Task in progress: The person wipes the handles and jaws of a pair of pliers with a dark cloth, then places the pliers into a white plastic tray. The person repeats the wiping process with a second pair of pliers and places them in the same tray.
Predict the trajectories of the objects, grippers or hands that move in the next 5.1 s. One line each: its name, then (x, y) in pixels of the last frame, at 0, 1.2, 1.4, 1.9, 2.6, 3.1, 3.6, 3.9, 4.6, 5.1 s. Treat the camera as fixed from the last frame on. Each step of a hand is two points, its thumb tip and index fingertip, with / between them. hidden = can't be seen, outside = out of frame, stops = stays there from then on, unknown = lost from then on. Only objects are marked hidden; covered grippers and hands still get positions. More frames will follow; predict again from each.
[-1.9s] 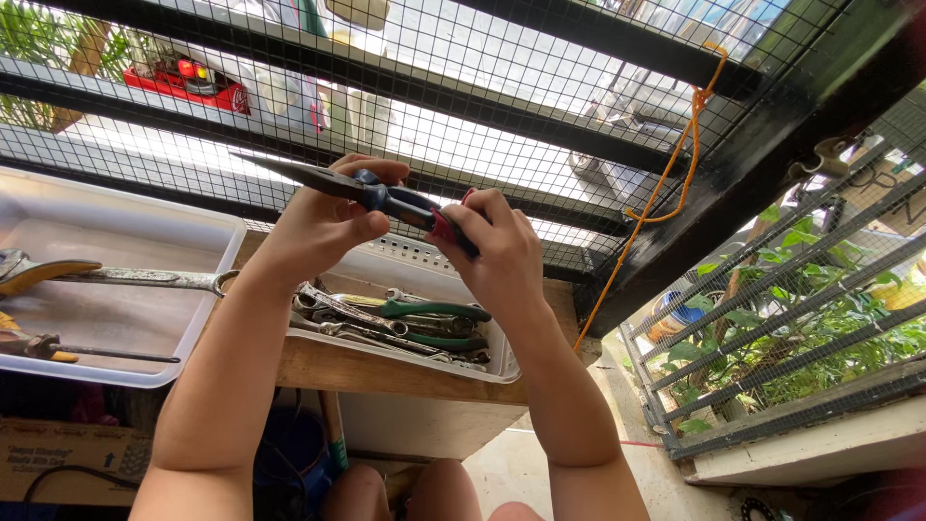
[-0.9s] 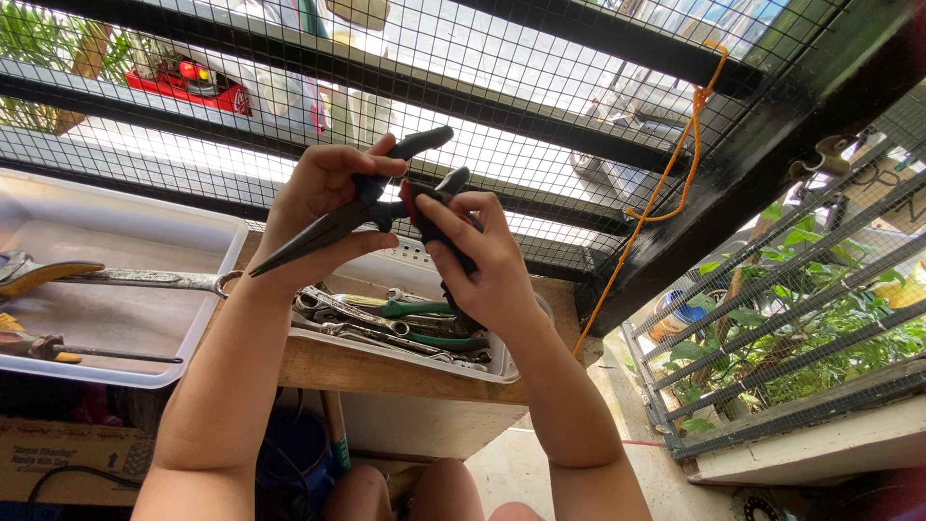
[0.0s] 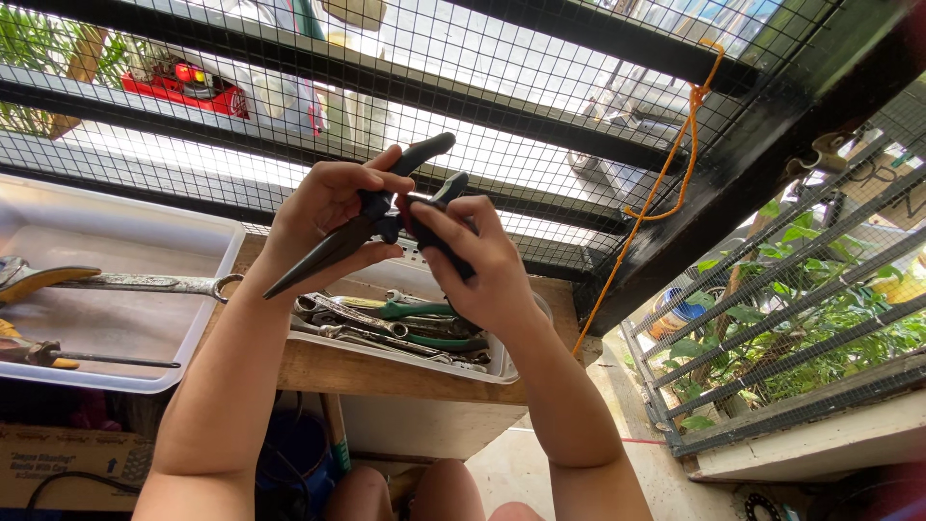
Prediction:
blue-handled needle-nose pliers: (359, 229) (326, 207) (334, 210) (342, 216) (363, 241) (372, 248) (343, 223) (323, 207) (322, 206) (333, 213)
dark cloth with red trim: (438, 234) (463, 222) (442, 222) (436, 233) (436, 246) (435, 253) (467, 232) (463, 226) (461, 208) (434, 230)
left hand: (399, 255)/(377, 187) (374, 237)/(326, 156) (377, 242)/(333, 161) (386, 249)/(349, 172) (397, 268)/(377, 205) (404, 271)/(390, 217) (383, 255)/(342, 179) (374, 241)/(319, 162) (364, 239)/(312, 157) (381, 246)/(326, 169)
right hand: (424, 252)/(418, 209) (456, 223)/(460, 176) (438, 238)/(434, 195) (428, 252)/(420, 207) (418, 260)/(413, 216) (416, 263)/(409, 220) (451, 233)/(457, 191) (450, 227)/(459, 182) (451, 227)/(451, 190) (429, 249)/(423, 210)

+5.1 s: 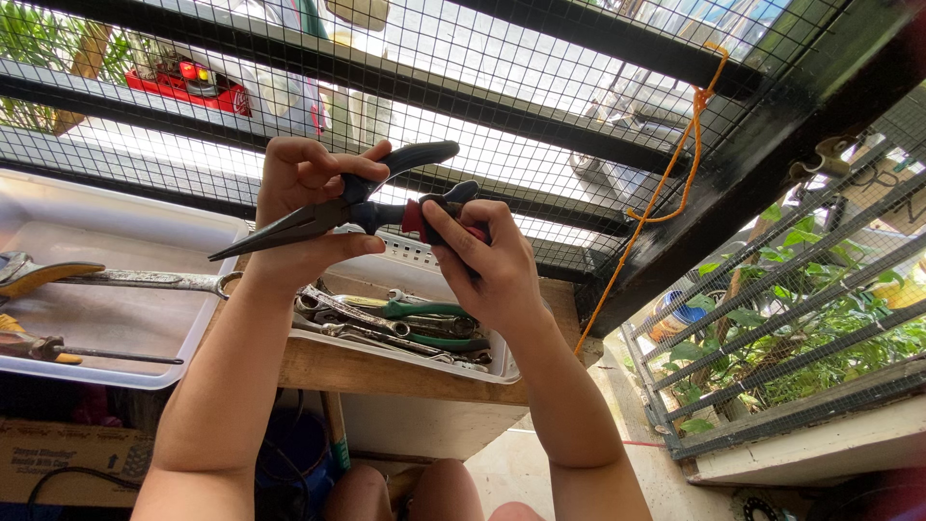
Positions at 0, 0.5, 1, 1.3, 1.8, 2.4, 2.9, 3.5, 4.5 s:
blue-handled needle-nose pliers: (339, 211) (333, 209) (380, 244) (374, 224) (331, 178) (314, 173) (299, 171) (390, 164) (418, 200)
dark cloth with red trim: (438, 229) (456, 243) (452, 294) (450, 287) (446, 260) (449, 283) (452, 290) (434, 240) (449, 238)
left hand: (385, 244)/(332, 167) (379, 250)/(328, 166) (386, 299)/(383, 210) (384, 278)/(359, 189) (358, 231)/(312, 161) (313, 226)/(394, 152) (358, 247)/(383, 166) (358, 224)/(410, 189) (391, 234)/(419, 221)
right hand: (433, 248)/(428, 209) (442, 249)/(438, 208) (418, 300)/(408, 265) (420, 296)/(411, 253) (411, 264)/(418, 219) (418, 270)/(423, 227) (420, 275)/(424, 234) (416, 273)/(401, 257) (424, 255)/(403, 234)

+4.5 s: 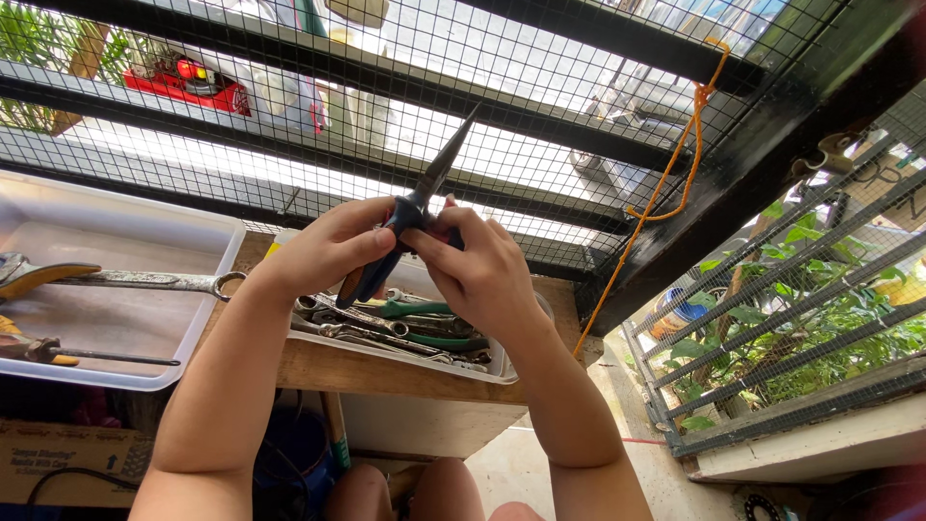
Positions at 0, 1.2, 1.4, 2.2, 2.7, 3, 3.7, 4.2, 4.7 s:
blue-handled needle-nose pliers: (420, 200) (419, 219) (419, 210) (408, 172) (404, 170) (390, 152) (383, 150) (372, 141) (391, 158)
dark cloth with red trim: (450, 237) (460, 264) (457, 272) (438, 254) (417, 253) (437, 226) (418, 260) (425, 251) (431, 244)
left hand: (393, 233)/(420, 221) (365, 246)/(398, 233) (368, 236)/(407, 227) (370, 198)/(406, 209) (360, 190)/(402, 203) (346, 182)/(389, 202) (352, 179)/(392, 175) (347, 171)/(390, 164) (366, 185)/(400, 184)
right hand: (425, 255)/(405, 234) (454, 236)/(452, 208) (450, 242)/(444, 210) (430, 251)/(415, 223) (414, 275)/(387, 267) (431, 250)/(412, 233) (419, 290)/(394, 279) (430, 271)/(410, 263) (428, 261)/(407, 249)

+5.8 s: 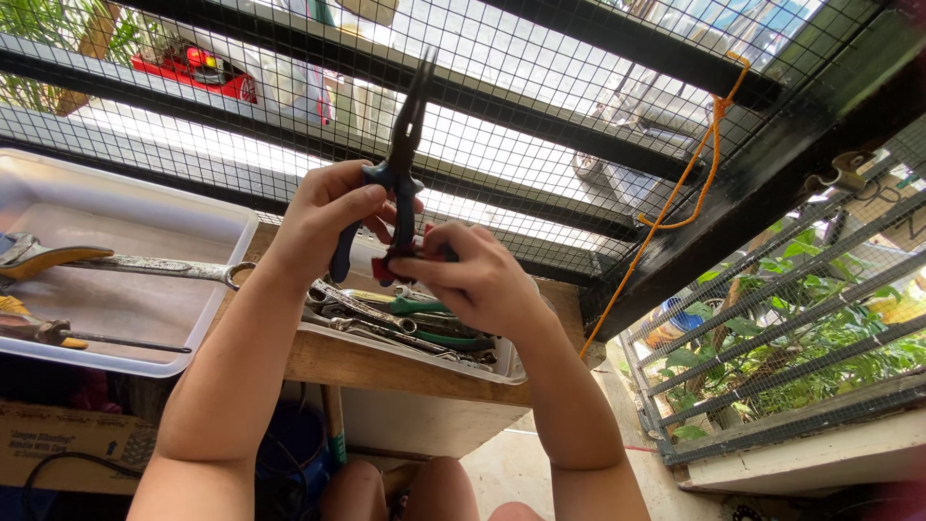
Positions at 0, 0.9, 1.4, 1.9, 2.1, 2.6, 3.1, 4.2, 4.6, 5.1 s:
blue-handled needle-nose pliers: (398, 165) (430, 171) (434, 179) (428, 173) (419, 166) (391, 139) (399, 154) (423, 187) (425, 187) (433, 200)
dark cloth with red trim: (412, 260) (432, 241) (456, 229) (436, 245) (416, 262) (414, 269) (439, 234) (456, 232) stops
left hand: (379, 192)/(401, 189) (395, 262)/(429, 193) (372, 313)/(430, 203) (370, 304)/(423, 199) (371, 294)/(413, 192) (379, 247)/(400, 172) (386, 218)/(409, 179) (398, 213)/(416, 212) (399, 218)/(415, 219) (411, 226)/(418, 226)
right hand: (415, 283)/(394, 270) (426, 267)/(406, 244) (443, 245)/(428, 225) (430, 268)/(403, 250) (418, 289)/(392, 273) (428, 293)/(397, 282) (438, 260)/(416, 241) (440, 253)/(420, 234) (446, 253)/(430, 235) (435, 249)/(433, 223)

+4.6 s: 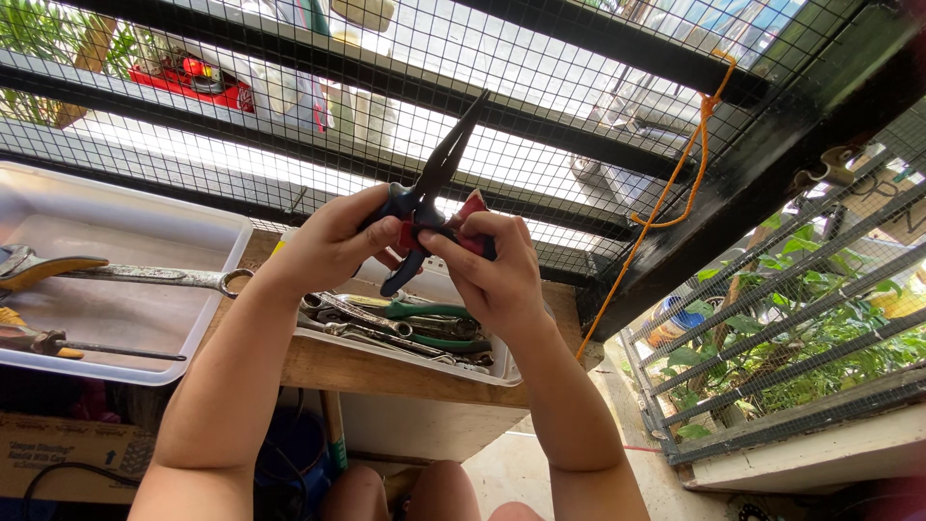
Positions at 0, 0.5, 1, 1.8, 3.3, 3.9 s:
blue-handled needle-nose pliers: (424, 191) (433, 204) (434, 210) (423, 210) (408, 204) (435, 212)
dark cloth with red trim: (457, 234) (460, 237) (458, 249) (460, 286) (455, 283) (455, 255)
left hand: (399, 222)/(414, 222) (411, 229)/(417, 229) (408, 234)/(416, 235) (389, 236)/(419, 227) (405, 267)/(432, 210) (412, 243)/(441, 212)
right hand: (446, 256)/(429, 238) (435, 253)/(433, 226) (438, 264)/(435, 243) (442, 261)/(444, 224) (444, 254)/(453, 220) (448, 245)/(441, 220)

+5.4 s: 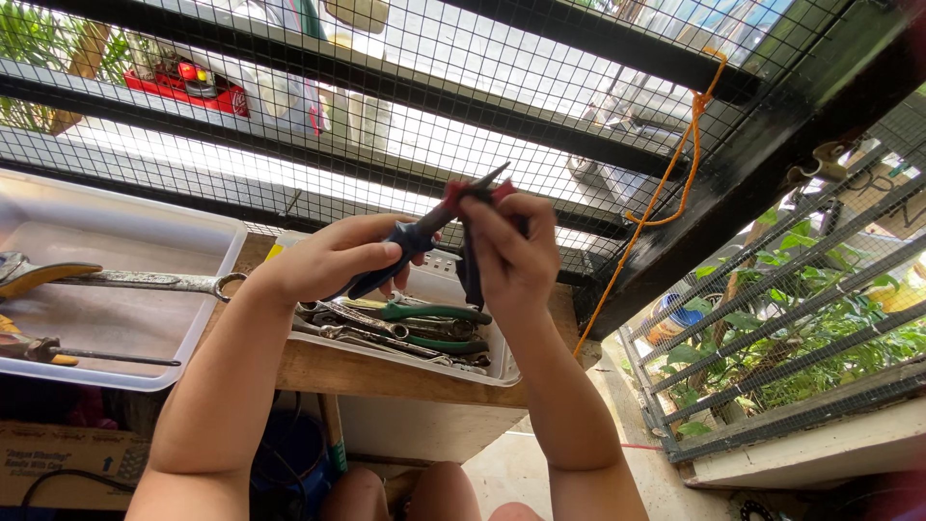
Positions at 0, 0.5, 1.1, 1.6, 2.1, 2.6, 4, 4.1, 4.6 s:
blue-handled needle-nose pliers: (425, 227) (426, 211) (427, 196) (429, 203) (422, 193) (423, 212) (427, 219) (424, 215) (423, 207)
dark cloth with red trim: (476, 232) (466, 235) (465, 242) (452, 269) (466, 245) (488, 225) (476, 239) (469, 251) (459, 250)
left hand: (398, 251)/(421, 253) (412, 260)/(411, 196) (412, 233)/(407, 164) (411, 233)/(414, 172) (407, 229)/(399, 163) (417, 247)/(411, 190) (410, 245)/(418, 225) (409, 241)/(411, 226) (405, 233)/(403, 231)
right hand: (476, 223)/(472, 205) (463, 225)/(460, 201) (452, 231)/(449, 201) (442, 240)/(440, 205) (464, 222)/(469, 191) (479, 214)/(502, 179) (493, 202)/(499, 171) (471, 213)/(470, 179) (450, 223)/(442, 188)

